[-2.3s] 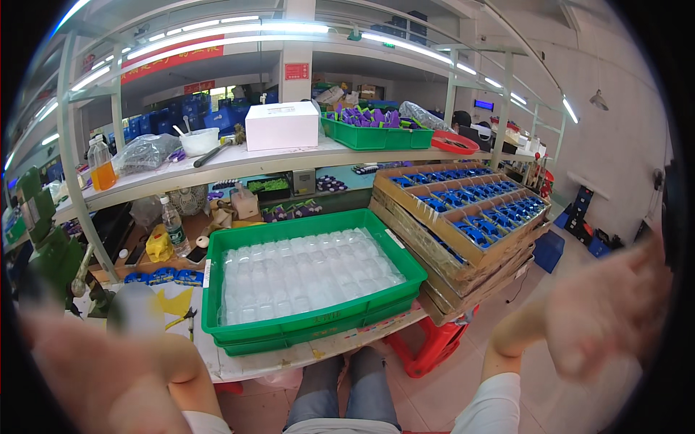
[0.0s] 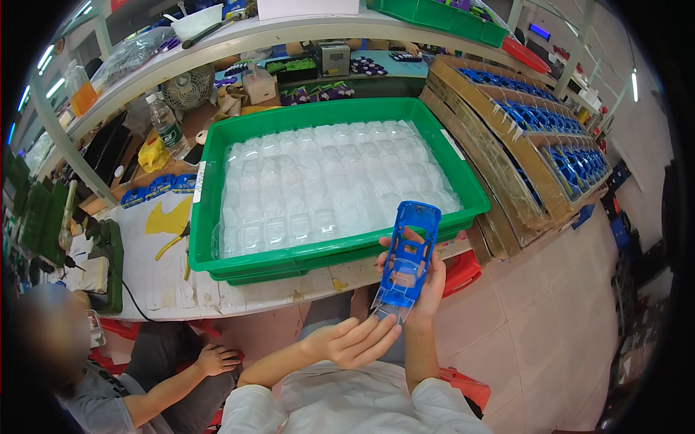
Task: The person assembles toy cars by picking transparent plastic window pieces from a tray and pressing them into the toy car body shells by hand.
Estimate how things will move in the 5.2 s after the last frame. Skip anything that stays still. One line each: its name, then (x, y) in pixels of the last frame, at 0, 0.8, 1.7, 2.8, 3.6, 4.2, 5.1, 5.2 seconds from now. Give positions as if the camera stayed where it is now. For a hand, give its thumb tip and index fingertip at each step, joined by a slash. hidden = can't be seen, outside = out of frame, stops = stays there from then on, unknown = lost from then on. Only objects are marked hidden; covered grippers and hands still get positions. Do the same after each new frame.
blue toy car body shell: hidden (414, 281) (409, 286) (404, 315) (409, 301) (404, 276) (395, 278) (393, 279)
clear plastic window piece: (394, 297) (357, 274) (350, 272) (341, 271) (321, 282) (396, 304) (388, 290) (387, 290)
left hand: (384, 335)/(395, 327) (330, 284)/(321, 268) (308, 272)/(325, 277) (300, 270)/(318, 276) (282, 262)/(304, 269) (381, 335)/(391, 330) (373, 325)/(389, 315) (373, 325)/(389, 314)

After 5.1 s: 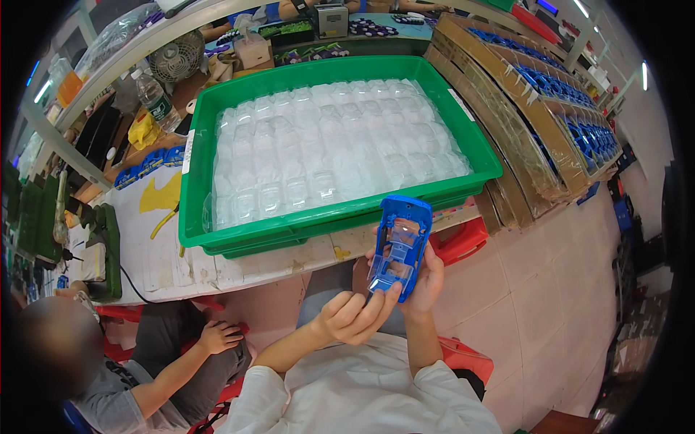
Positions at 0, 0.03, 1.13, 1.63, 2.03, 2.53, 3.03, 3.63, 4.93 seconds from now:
blue toy car body shell: (401, 247) (399, 249) (396, 252) (376, 252) (393, 245) (399, 251) (396, 244) (152, 252) (158, 248)
clear plastic window piece: (393, 260) (392, 261) (393, 252) (376, 251) (392, 245) (399, 249) (396, 243) hidden hidden
left hand: (378, 299)/(395, 289) (377, 299)/(395, 288) (409, 296)/(397, 252) (406, 298)/(384, 251) (406, 309)/(394, 265) (409, 312)/(398, 266) (410, 307)/(400, 258) (183, 277)/(167, 265) (270, 194)/(269, 180)
right hand: (432, 244)/(399, 219) (431, 244)/(397, 220) (427, 251)/(388, 229) (408, 251)/(372, 224) (428, 240)/(386, 215) (428, 249)/(389, 220) (426, 247)/(393, 216) (549, 228)/(545, 197) (544, 266)/(574, 240)

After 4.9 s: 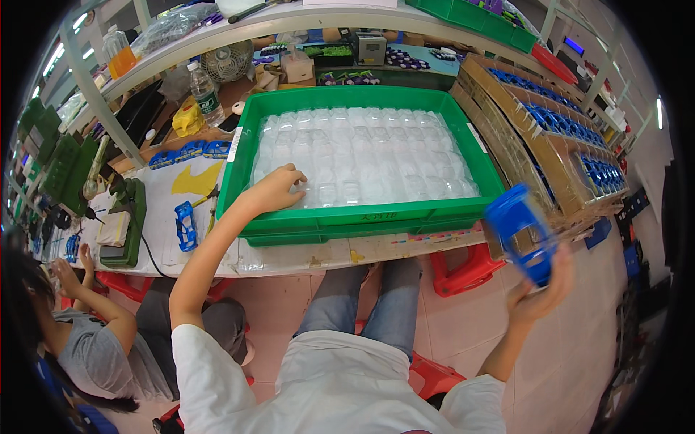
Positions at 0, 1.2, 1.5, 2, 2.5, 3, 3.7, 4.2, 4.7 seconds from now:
blue toy car body shell: (523, 234) (412, 234) (436, 254) (448, 264) (426, 277) (426, 254) (416, 250) (417, 253) (412, 256)
clear plastic window piece: (296, 195) (395, 267) (371, 263) (378, 252) (370, 244) (384, 272) (404, 269) (407, 276) (407, 265)
left hand: (301, 194)/(302, 183) (376, 291)/(382, 287) (350, 276)/(341, 266) (347, 259)/(348, 255) (342, 252)/(343, 248) (363, 286)/(360, 280) (384, 296)/(393, 290) (392, 304)/(400, 300) (390, 295)/(399, 289)
right hand: (533, 271)/(560, 248) (428, 251)/(398, 237) (443, 252)/(413, 235) (481, 273)/(426, 247) (448, 278)/(406, 259) (451, 253)/(413, 241) (439, 251)/(406, 236) (440, 253)/(410, 240) (438, 256)/(402, 242)

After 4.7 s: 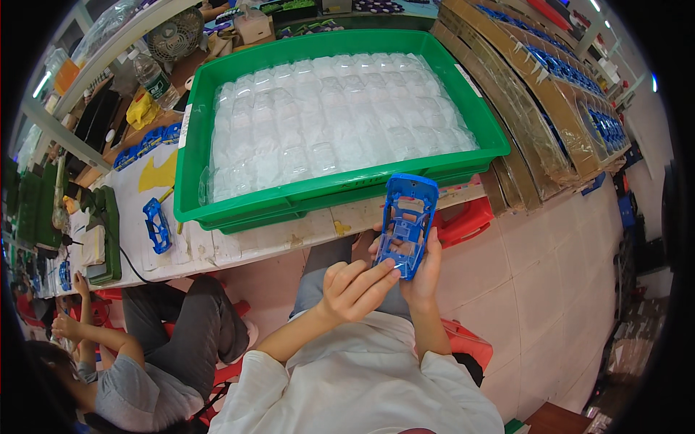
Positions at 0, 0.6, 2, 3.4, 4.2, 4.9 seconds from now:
clear plastic window piece: (402, 240) (391, 243) (387, 269) (396, 242) (397, 235) (398, 234)
left hand: (386, 276)/(395, 271) (375, 271)/(384, 266) (368, 298)/(374, 292) (381, 280)/(390, 274) (379, 276)/(391, 267) (376, 274)/(389, 265)

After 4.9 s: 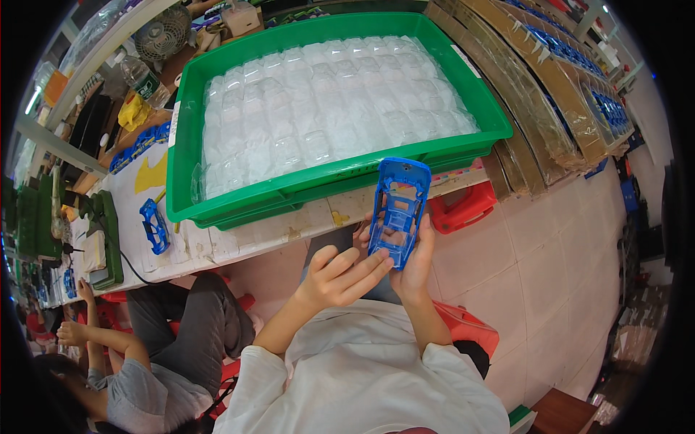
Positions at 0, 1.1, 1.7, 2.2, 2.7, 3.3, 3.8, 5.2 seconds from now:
blue toy car body shell: (399, 213) (379, 220) (374, 219) (368, 232) (358, 239) (367, 237) (361, 237) (342, 232)
clear plastic window piece: (395, 224) (379, 221) (374, 220) (368, 235) (358, 237) (365, 237) (360, 240) (343, 234)
left hand: (374, 266)/(387, 257) (392, 266)/(382, 224) (393, 260)/(385, 212) (380, 267)/(381, 231) (346, 230)/(350, 214) (356, 226)/(351, 220) (350, 224)/(343, 226) (346, 226)/(340, 215)
right hand: (427, 213)/(380, 203) (410, 219)/(377, 204) (404, 218)/(373, 199) (403, 228)/(362, 211) (356, 238)/(353, 218) (369, 225)/(369, 223) (364, 229)/(363, 221) (360, 243)/(362, 233)

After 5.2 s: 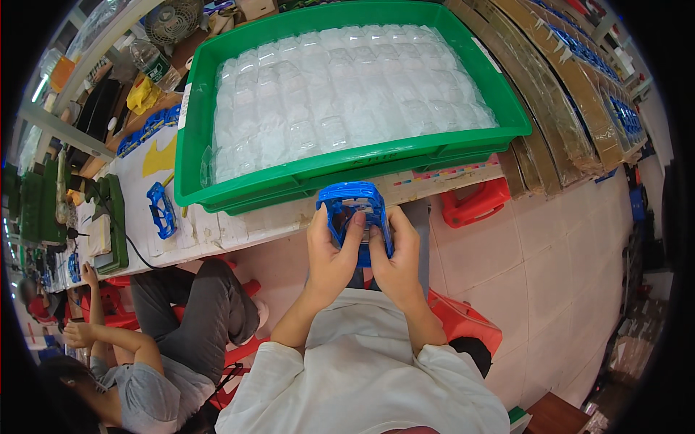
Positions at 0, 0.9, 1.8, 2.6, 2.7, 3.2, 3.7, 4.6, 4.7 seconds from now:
blue toy car body shell: (355, 221) (355, 227) (225, 263) (135, 225) stops
left hand: (361, 216)/(354, 204) (357, 218)/(350, 211) (225, 233)/(216, 228) (132, 192)/(123, 193) (137, 167)/(129, 166) (198, 73)/(194, 60) (201, 60)/(200, 53) (189, 71)/(188, 56) (180, 64)/(181, 56)
right hand: (373, 234)/(376, 223) (367, 235)/(369, 230) (318, 283)/(325, 239) (405, 256)/(407, 224) (568, 279)/(577, 219) (607, 288)/(618, 277) (602, 295)/(613, 290) (573, 45)/(578, 49) (554, 42)/(560, 49)

